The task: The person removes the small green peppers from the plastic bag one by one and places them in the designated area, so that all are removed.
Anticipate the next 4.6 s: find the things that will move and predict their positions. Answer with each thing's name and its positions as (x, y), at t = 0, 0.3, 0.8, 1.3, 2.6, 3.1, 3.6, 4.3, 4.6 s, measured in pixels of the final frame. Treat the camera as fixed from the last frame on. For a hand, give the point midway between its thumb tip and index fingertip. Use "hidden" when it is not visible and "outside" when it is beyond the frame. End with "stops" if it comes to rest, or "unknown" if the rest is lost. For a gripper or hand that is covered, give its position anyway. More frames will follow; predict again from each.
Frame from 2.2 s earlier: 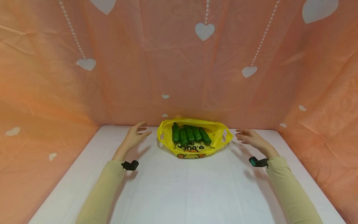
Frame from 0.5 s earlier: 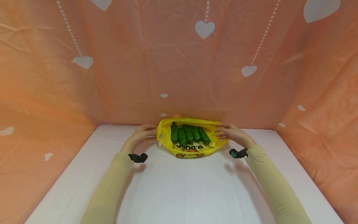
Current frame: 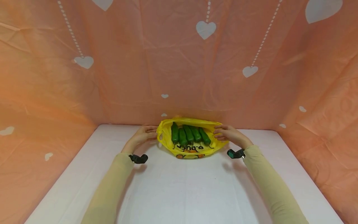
small green pepper: (205, 137) (205, 137) (205, 137) (205, 137) (204, 136) (204, 134) (202, 134) (198, 142) (197, 149)
right hand: (213, 130) (212, 131) (208, 133) (206, 133) (202, 135) (203, 134) (202, 134) (199, 142) (198, 148)

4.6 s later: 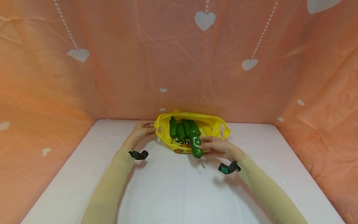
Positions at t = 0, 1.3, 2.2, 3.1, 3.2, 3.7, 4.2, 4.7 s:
small green pepper: (195, 144) (206, 164) (209, 168) (206, 169) (206, 169) (205, 169) stops
right hand: (197, 143) (206, 165) stops

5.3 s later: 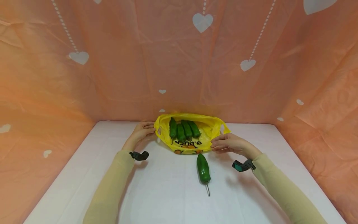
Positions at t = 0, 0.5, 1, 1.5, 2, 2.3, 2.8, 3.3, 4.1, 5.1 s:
right hand: (211, 144) (205, 134) (204, 129) (203, 129) (200, 129) (198, 129) (196, 130) stops

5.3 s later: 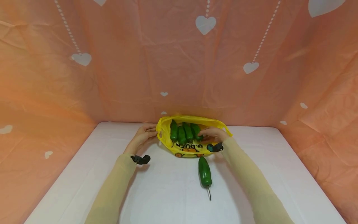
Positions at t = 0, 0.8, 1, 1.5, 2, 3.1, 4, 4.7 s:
small green pepper: (196, 132) (200, 134) (202, 135) (207, 140) (213, 150) (219, 168) (216, 171) (216, 172)
right hand: (197, 135) (201, 139) (202, 139) (209, 144) (214, 155) (220, 171) stops

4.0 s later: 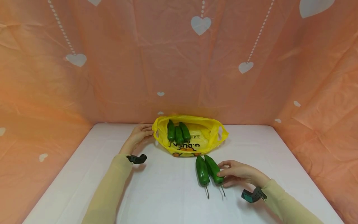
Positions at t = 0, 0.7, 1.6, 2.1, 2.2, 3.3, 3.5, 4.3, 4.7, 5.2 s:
right hand: (216, 171) (215, 171) (215, 148) (205, 139) (202, 137) (192, 129) (191, 129) (187, 130) (186, 131) (184, 133)

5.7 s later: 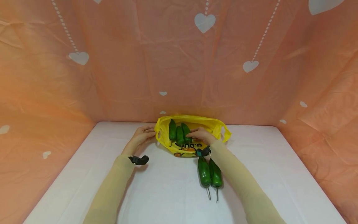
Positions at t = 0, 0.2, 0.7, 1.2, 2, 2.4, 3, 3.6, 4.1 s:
small green pepper: (186, 133) (186, 133) (186, 133) (186, 133) (188, 132) (193, 133) (200, 134) (211, 143) (222, 153)
right hand: (186, 134) (186, 133) (186, 134) (185, 134) (188, 134) (193, 134) (200, 135) (211, 144) (222, 153)

